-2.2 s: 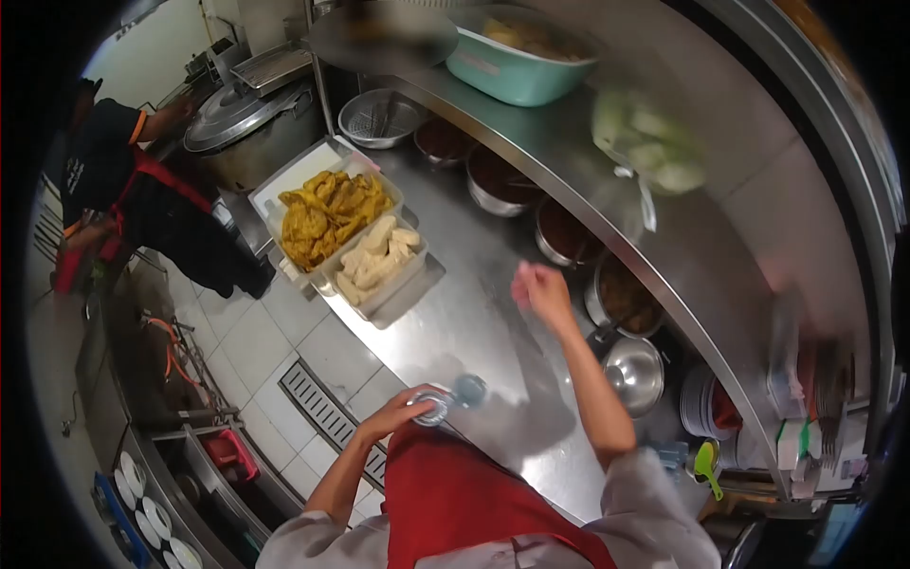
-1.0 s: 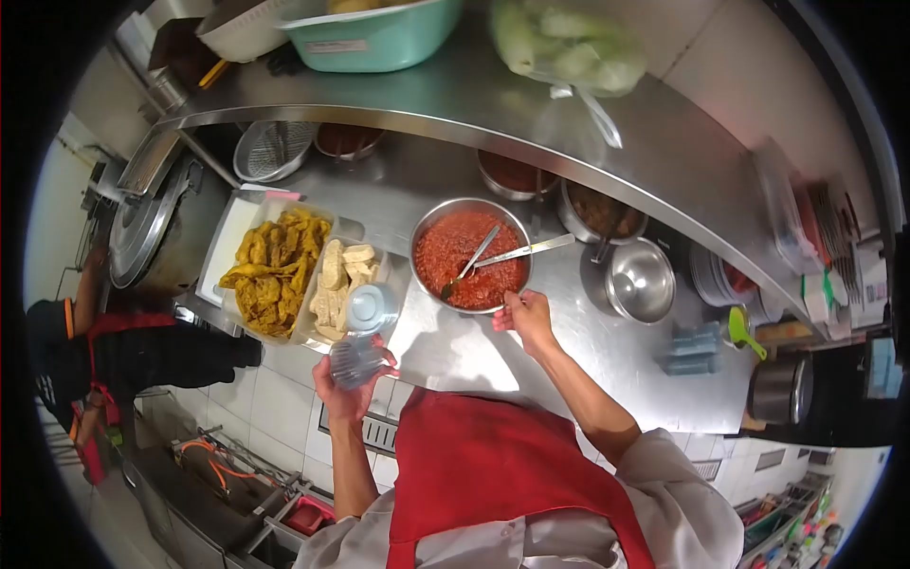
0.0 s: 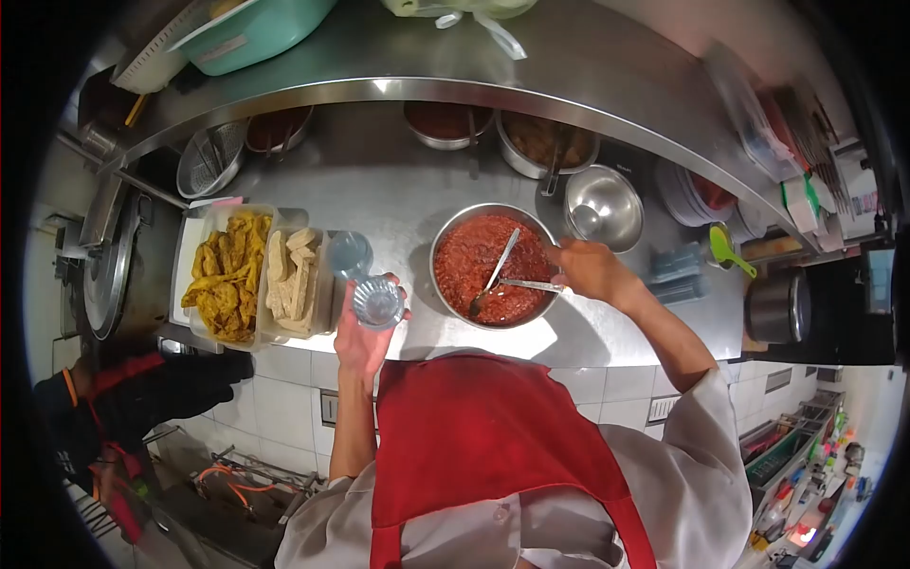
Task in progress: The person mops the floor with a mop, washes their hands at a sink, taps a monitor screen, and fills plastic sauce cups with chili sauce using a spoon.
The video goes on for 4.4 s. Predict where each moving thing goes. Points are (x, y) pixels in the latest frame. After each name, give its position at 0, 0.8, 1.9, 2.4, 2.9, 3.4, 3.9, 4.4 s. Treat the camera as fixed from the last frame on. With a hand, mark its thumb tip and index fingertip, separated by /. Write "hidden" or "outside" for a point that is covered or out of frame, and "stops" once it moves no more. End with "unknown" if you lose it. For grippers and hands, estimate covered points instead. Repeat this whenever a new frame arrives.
long metal spoon: (523, 284) (497, 288) (517, 283) (525, 278) (544, 275) (513, 285) (536, 261) (542, 262)
short metal spoon: (499, 265) (493, 259) (503, 214) stops
stack of clear plastic sauce cups: (377, 302) (377, 309) (392, 300) (410, 288) (425, 272) (471, 266) (458, 269) (457, 305)
clear lidded sauce cup: hidden hidden hidden hidden hidden (474, 264) (462, 268) (460, 304)
left hand: (344, 312)/(365, 272) (352, 324)/(362, 271) (374, 316)/(388, 274) (398, 299)/(399, 263) (418, 282)/(416, 246) (442, 254)/(467, 240) (431, 258)/(453, 244) (431, 309)/(447, 281)
right hand: (556, 278)/(553, 259) (506, 276)/(496, 271) (551, 290)/(561, 276) (564, 297)/(561, 290) (582, 300)/(577, 299) (568, 321)/(552, 298) (572, 298)/(566, 283) (578, 285)/(572, 275)

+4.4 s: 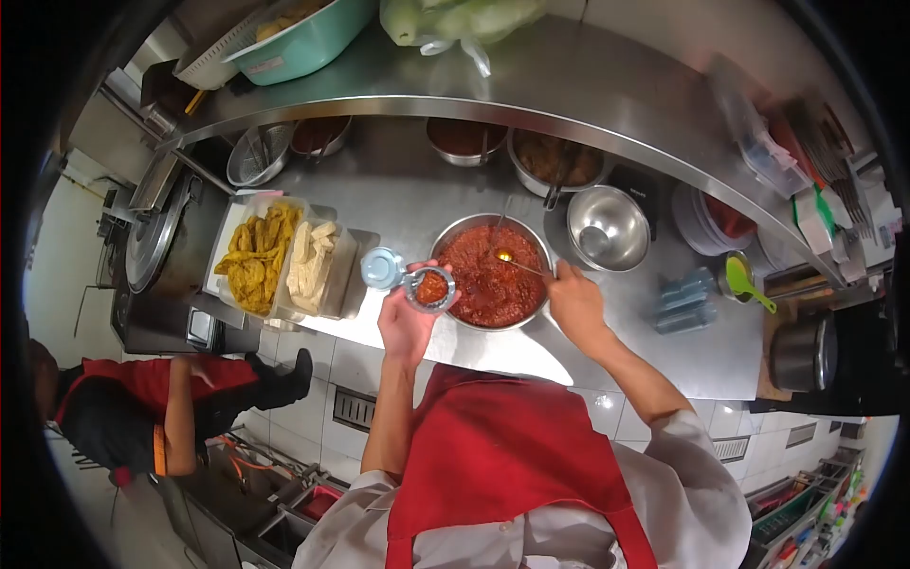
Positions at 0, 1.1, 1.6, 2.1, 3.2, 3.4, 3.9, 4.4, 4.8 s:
long metal spoon: (526, 267) (508, 281) (521, 267) (523, 284) hidden hidden (539, 292) (539, 292) (528, 288)
stack of clear plastic sauce cups: (428, 289) (478, 273) (481, 272) (476, 281) (555, 295) (549, 292) (480, 295) (463, 308) (442, 321)
clear lidded sauce cup: (431, 289) (488, 272) (492, 271) (486, 280) (609, 310) (635, 307) (653, 329) hidden hidden
left hand: (404, 288)/(422, 267) (455, 266)/(476, 251) (458, 264)/(476, 248) (452, 274)/(467, 260) (567, 315)/(570, 282) (561, 312)/(564, 277) (454, 303)/(467, 265) (437, 316)/(453, 278) (419, 331)/(434, 293)
right hand: (558, 292)/(553, 282) (579, 307)/(561, 289) (571, 297)/(561, 286) (548, 304)/(552, 270) (596, 340)/(607, 292) (611, 336)/(622, 287) (642, 340)/(655, 318) (591, 300)/(602, 283) (573, 296)/(568, 290)

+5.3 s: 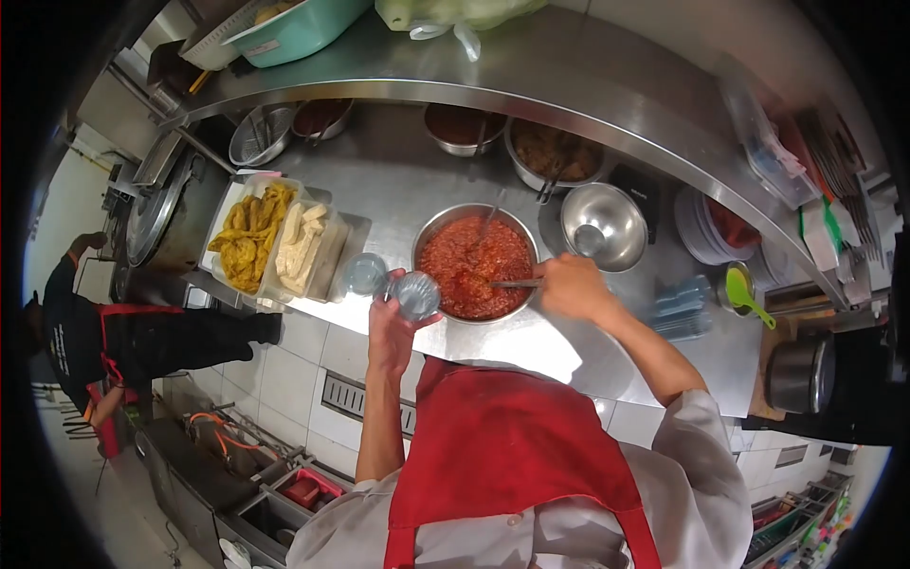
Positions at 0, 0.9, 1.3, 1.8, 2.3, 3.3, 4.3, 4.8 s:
long metal spoon: (515, 283) (498, 272) (526, 256) (510, 269) (536, 257) (531, 253) (598, 297) (598, 297)
stack of clear plastic sauce cups: (415, 296) (457, 263) (444, 266) (403, 280) (426, 272) (446, 264) (520, 291) (455, 278)
clear lidded sauce cup: hidden (458, 262) (447, 262) (406, 280) (427, 271) (447, 262) (612, 307) (602, 337)
left hand: (396, 300)/(402, 273) (429, 257)/(457, 240) (414, 264)/(442, 238) (376, 287)/(394, 255) (398, 273)/(416, 250) (411, 263)/(434, 237) (503, 283)/(519, 265) (428, 270)/(449, 247)
right hand: (551, 288)/(546, 284) (574, 308)/(544, 277) (580, 290)/(562, 272) (545, 288)/(542, 279) (588, 276)/(576, 272) (577, 285)/(562, 275) (610, 330)/(627, 285) (593, 352)/(612, 324)

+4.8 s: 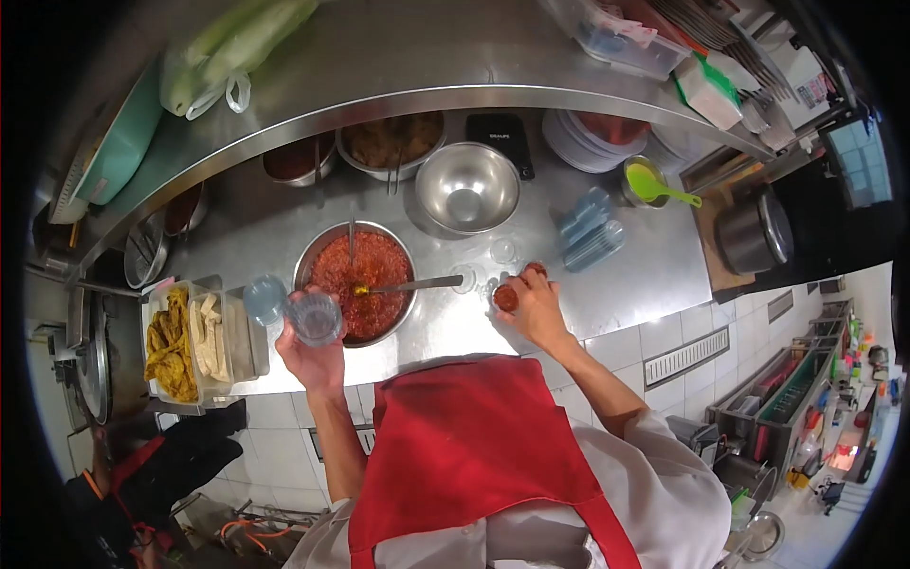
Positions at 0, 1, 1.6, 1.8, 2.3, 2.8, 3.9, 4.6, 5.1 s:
long metal spoon: (409, 284) (349, 292) (366, 289) (367, 277) (323, 303) (356, 269) (329, 306) (363, 265) (365, 299)
stack of clear plastic sauce cups: (314, 319) (277, 341) (284, 347) (294, 333) (315, 297) (285, 320) (303, 306) (299, 306) (309, 314)
clear lidded sauce cup: (506, 297) hidden (475, 311) (475, 311) (475, 311) (475, 311) (475, 311) (475, 311) hidden
clear lidded sauce cup: hidden hidden hidden hidden (317, 295) (287, 319) (304, 304) (301, 303) (311, 311)
left hand: (285, 325)/(298, 292) (260, 360)/(261, 328) (272, 357)/(268, 330) (271, 337)/(279, 315) (275, 302)/(305, 275) (250, 331)/(273, 301) (262, 312)/(294, 287) (275, 316)/(291, 283) (288, 325)/(289, 297)
right hand: (504, 316)/(510, 280) (431, 281)/(421, 269) (428, 272)/(427, 270) (441, 262)/(436, 266) (442, 293)/(400, 278) (433, 267)/(415, 256) (430, 293)/(386, 283) (417, 276)/(401, 273) (388, 313)/(367, 271)

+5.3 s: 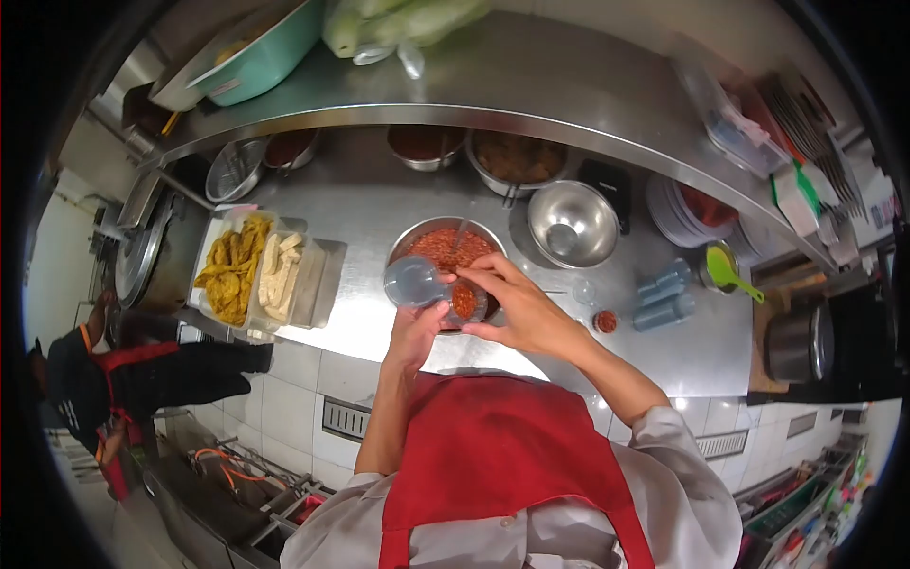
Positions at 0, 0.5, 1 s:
stack of clear plastic sauce cups: (444, 296) (492, 299) (492, 292)
clear lidded sauce cup: (464, 300) (522, 316) (534, 313)
left hand: (442, 304)/(439, 273) (503, 319)/(505, 285) (500, 316)/(511, 285)
right hand: (470, 333)/(464, 271) (525, 346)/(537, 290) (544, 335)/(556, 277)

